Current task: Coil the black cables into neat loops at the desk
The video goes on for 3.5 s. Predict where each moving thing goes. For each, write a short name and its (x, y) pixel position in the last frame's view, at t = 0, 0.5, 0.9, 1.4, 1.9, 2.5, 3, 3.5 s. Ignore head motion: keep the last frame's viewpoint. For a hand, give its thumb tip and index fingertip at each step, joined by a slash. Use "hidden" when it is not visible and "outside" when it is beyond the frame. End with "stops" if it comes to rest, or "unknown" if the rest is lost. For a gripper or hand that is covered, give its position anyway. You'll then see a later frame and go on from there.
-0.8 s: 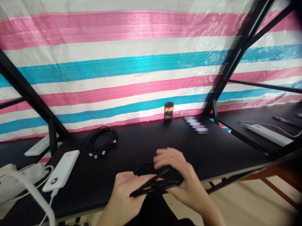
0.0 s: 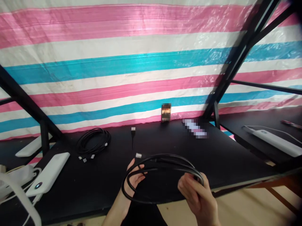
black USB cable: (161, 176) (151, 173) (132, 180) (141, 188) (149, 168) (158, 171) (165, 172) (161, 179)
left hand: (139, 164)/(137, 159) (130, 163)/(135, 164) (126, 179)/(131, 177) (133, 182)/(132, 185) (133, 169)/(138, 173) (143, 167)/(140, 169) (149, 167)/(141, 161) (134, 163)/(136, 160)
right hand: (185, 173)/(192, 189) (161, 158)/(163, 166) (145, 181)/(147, 153) (157, 166)/(166, 189) (168, 160)/(173, 182) (167, 163)/(169, 152) (173, 161)/(183, 174) (177, 177)/(178, 186)

